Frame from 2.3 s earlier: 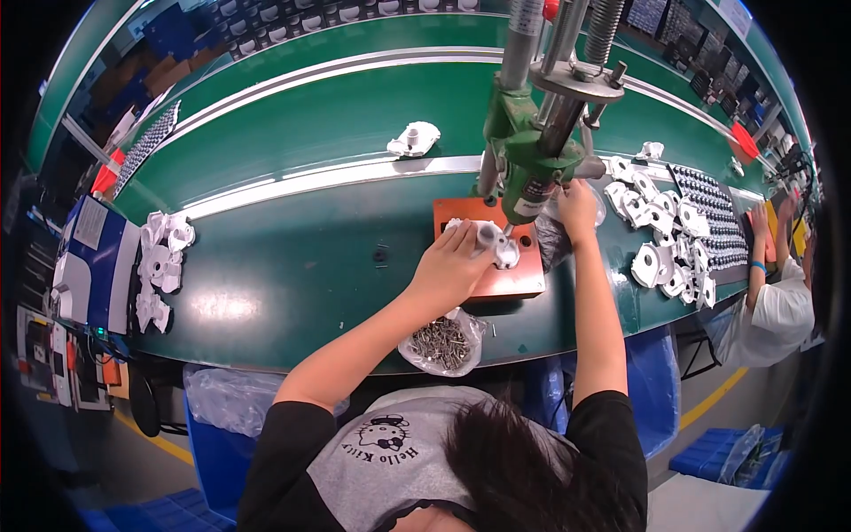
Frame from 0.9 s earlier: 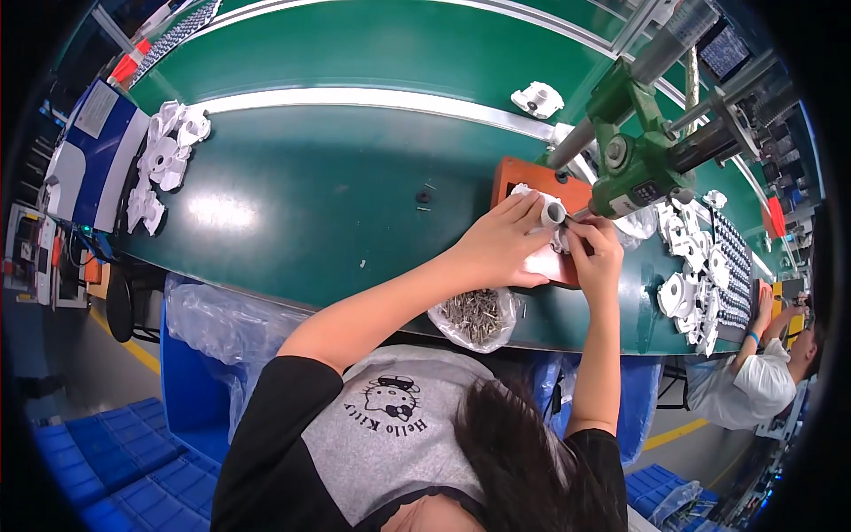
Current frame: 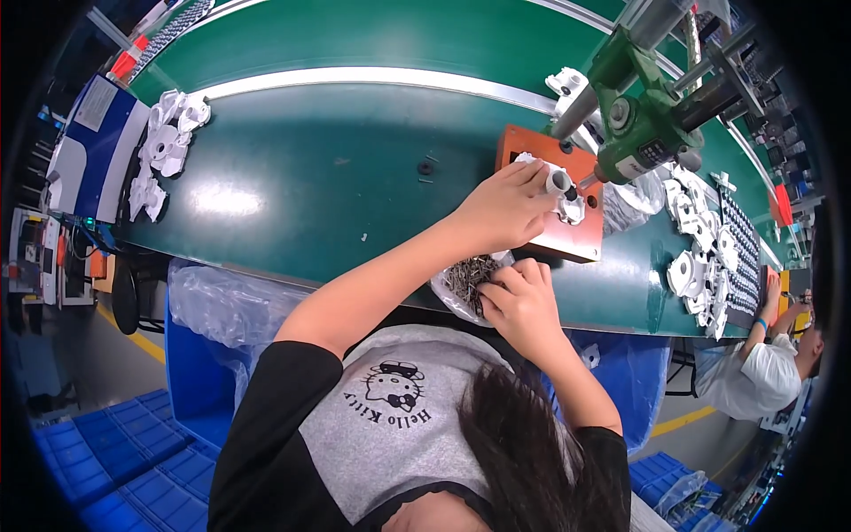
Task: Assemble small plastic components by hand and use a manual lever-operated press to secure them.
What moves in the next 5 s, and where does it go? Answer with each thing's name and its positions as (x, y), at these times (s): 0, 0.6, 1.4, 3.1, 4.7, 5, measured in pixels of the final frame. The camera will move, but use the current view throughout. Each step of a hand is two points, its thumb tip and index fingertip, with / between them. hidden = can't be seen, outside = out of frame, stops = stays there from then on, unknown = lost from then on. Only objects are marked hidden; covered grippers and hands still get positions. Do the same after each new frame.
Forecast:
white plastic housing assembly: (558, 192) (557, 195) (559, 203) (557, 194) (523, 53) (523, 53)
white plastic housing plate: hidden hidden hidden hidden (640, 259) (521, 212)
white plastic bracket with tube: hidden hidden hidden hidden (263, 112) (474, 191)
left hand: (538, 214)/(555, 197) (540, 215)/(553, 196) (539, 217)/(555, 195) (555, 193)/(559, 176) (264, 97)/(269, 94) (482, 171)/(497, 162)
right hand: (489, 299)/(487, 289) (552, 254)/(550, 245) (585, 197)/(585, 188) (738, 85)/(730, 58) (662, 269)/(661, 242) (568, 208)/(557, 184)

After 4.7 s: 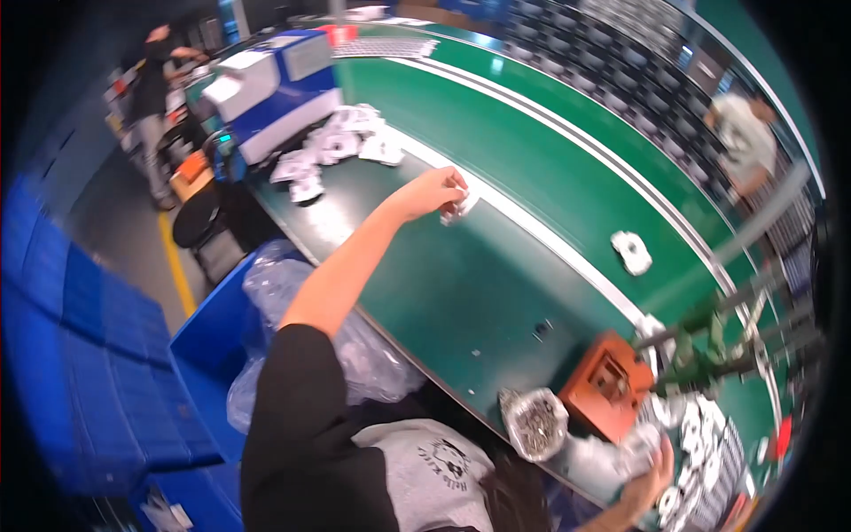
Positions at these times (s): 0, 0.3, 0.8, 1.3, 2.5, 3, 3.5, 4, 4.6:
white plastic housing plate: (641, 452) (641, 403) (669, 406) (675, 410) (638, 387) (627, 385) (632, 387) (635, 384) (643, 380)
white plastic bracket with tube: (456, 206) (585, 368) (617, 358) (614, 377) (608, 361) stops
left hand: (465, 196)/(467, 195) (598, 360)/(604, 356) (598, 352)/(605, 359) (590, 395)/(600, 388) (596, 405)/(608, 392) (594, 401)/(607, 392) (596, 398)/(607, 391) (598, 399)/(609, 391) (590, 397)/(604, 392)
right hand: (653, 463)/(661, 445) (623, 399)/(624, 382) (602, 409)/(595, 412) (660, 390)/(658, 391) (626, 389)/(629, 382) (578, 427)/(586, 421) (618, 418)/(621, 411) (629, 390)/(633, 391) (597, 414)/(619, 394)

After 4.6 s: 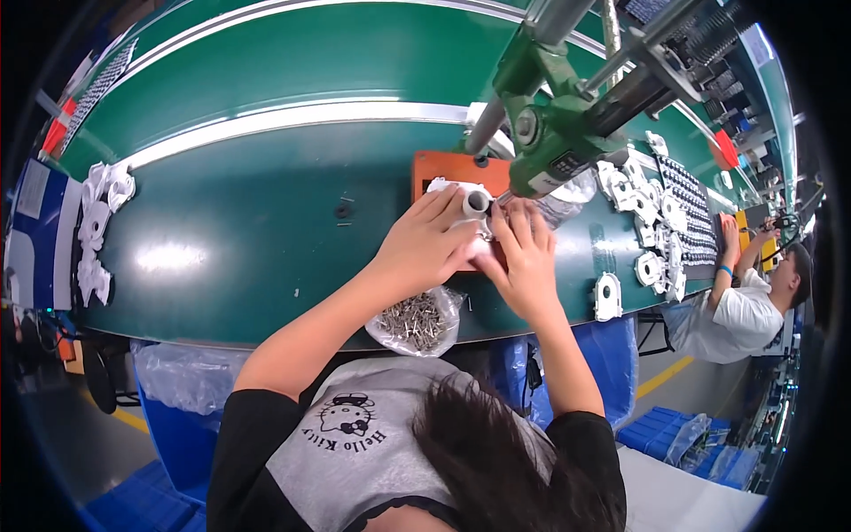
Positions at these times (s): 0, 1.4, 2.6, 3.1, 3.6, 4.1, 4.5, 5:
press lever with red knob: (612, 40) (630, 15) (621, 26) stops
white plastic housing plate: (475, 213) (496, 228) (482, 73) stops
white plastic bracket with tube: (443, 189) (471, 225) hidden hidden hidden hidden hidden hidden
white plastic housing plate: (606, 295) (606, 295) (605, 278) (462, 262) (454, 244) (490, 217) (488, 209) (484, 212)
white plastic bracket with tube: hidden hidden (119, 237) (430, 237) (432, 196) (447, 192) stops
left hand: (460, 240)/(473, 224) (468, 206)/(469, 190) (118, 229)/(114, 227) (423, 237)/(438, 221) (418, 236)/(425, 227) (468, 235)/(477, 217) (466, 233)/(476, 212) (473, 241)/(479, 218)
right hand: (488, 249)/(497, 211) (671, 31)/(661, 14) (607, 276)/(607, 271) (481, 261)/(477, 219) (476, 246)/(479, 259) (548, 157)/(549, 156) (551, 145)/(548, 146) (507, 210)/(507, 200)

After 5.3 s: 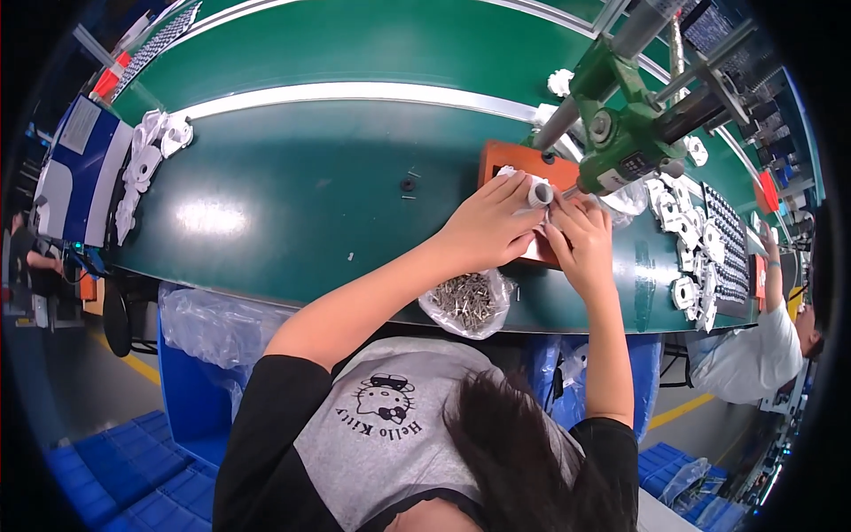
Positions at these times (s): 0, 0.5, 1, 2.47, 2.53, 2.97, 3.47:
press lever with red knob: (677, 53) (677, 53) (677, 53) (677, 53) (677, 53) (685, 54) (676, 270)
white plastic housing plate: (537, 201) (546, 208) (547, 209) (540, 197) (540, 197) (554, 208) (560, 207)
right hand: (552, 225)/(555, 210) (468, 294)/(466, 284) (569, 244)/(559, 241) (561, 222)/(562, 205) (558, 230)/(558, 208) (710, 64)/(680, 21) (657, 390)/(648, 379)

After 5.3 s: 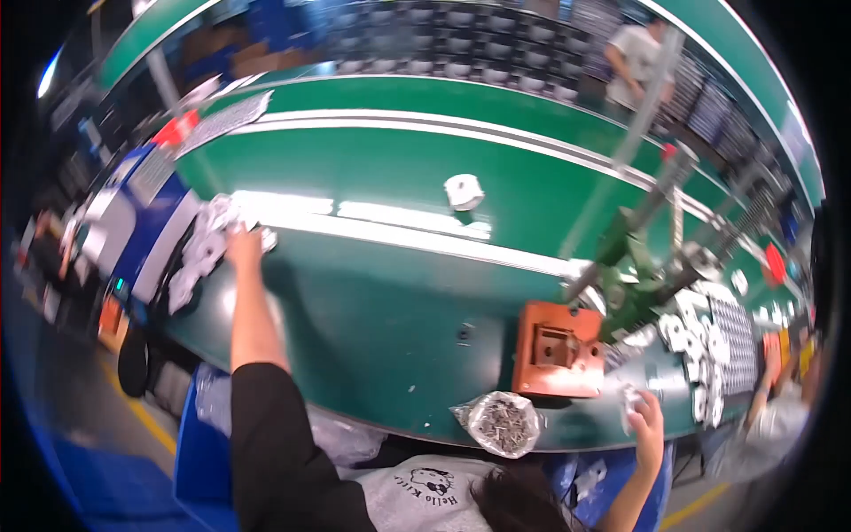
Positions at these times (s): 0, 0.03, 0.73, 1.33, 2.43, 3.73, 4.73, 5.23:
white plastic housing plate: (632, 407) (621, 402) (543, 372) (542, 384) (565, 348) (571, 353) stops
white plastic bracket with tube: (258, 239) (243, 248) (545, 351) (552, 368) (564, 345) (547, 333) stops
left hand: (289, 221)/(276, 213) (282, 227)/(273, 217) (526, 389)/(547, 369) (532, 398)/(542, 380) (548, 367)/(559, 357) (560, 387)/(562, 359) (553, 375)/(562, 358) (557, 372)/(563, 357)
right hand: (641, 429)/(648, 410) (632, 429)/(637, 407) (542, 391)/(543, 350) (551, 397)/(540, 373) (627, 325)/(629, 328) (589, 350)/(589, 343) (540, 417)/(541, 407) (522, 420)/(519, 413)

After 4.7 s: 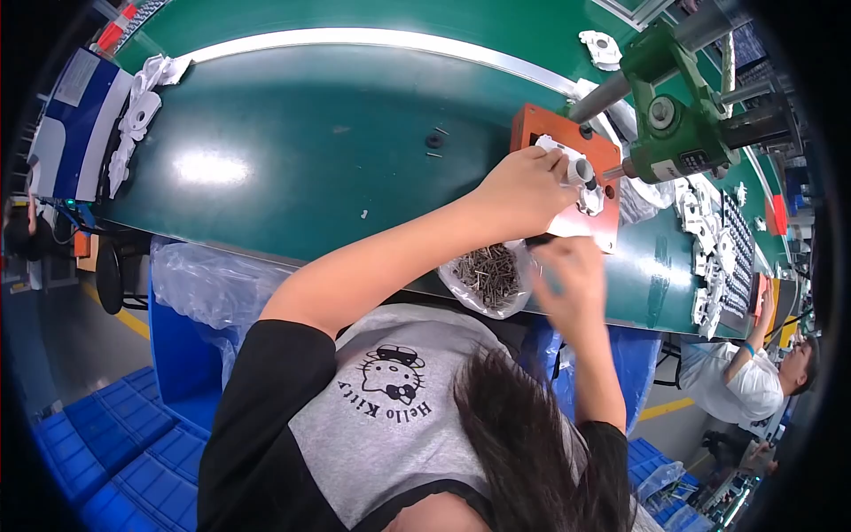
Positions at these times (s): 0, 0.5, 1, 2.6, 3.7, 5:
press lever with red knob: (727, 73) (727, 73) (727, 73) (722, 257) (728, 77) (728, 77)
white plastic housing plate: (582, 184) (582, 183) (584, 183) (579, 181) (500, 50) (500, 50)
left hand: (556, 208)/(568, 186) (563, 204)/(570, 185) (558, 200)/(567, 187) (539, 203)/(570, 185) (442, 36)/outside (413, 108)/(402, 89)
right hand: (539, 266)/(541, 251) (515, 267)/(512, 257) (614, 183)/(613, 176) (674, 406)/(678, 382) (675, 211)/(689, 202) (675, 200)/(679, 183)

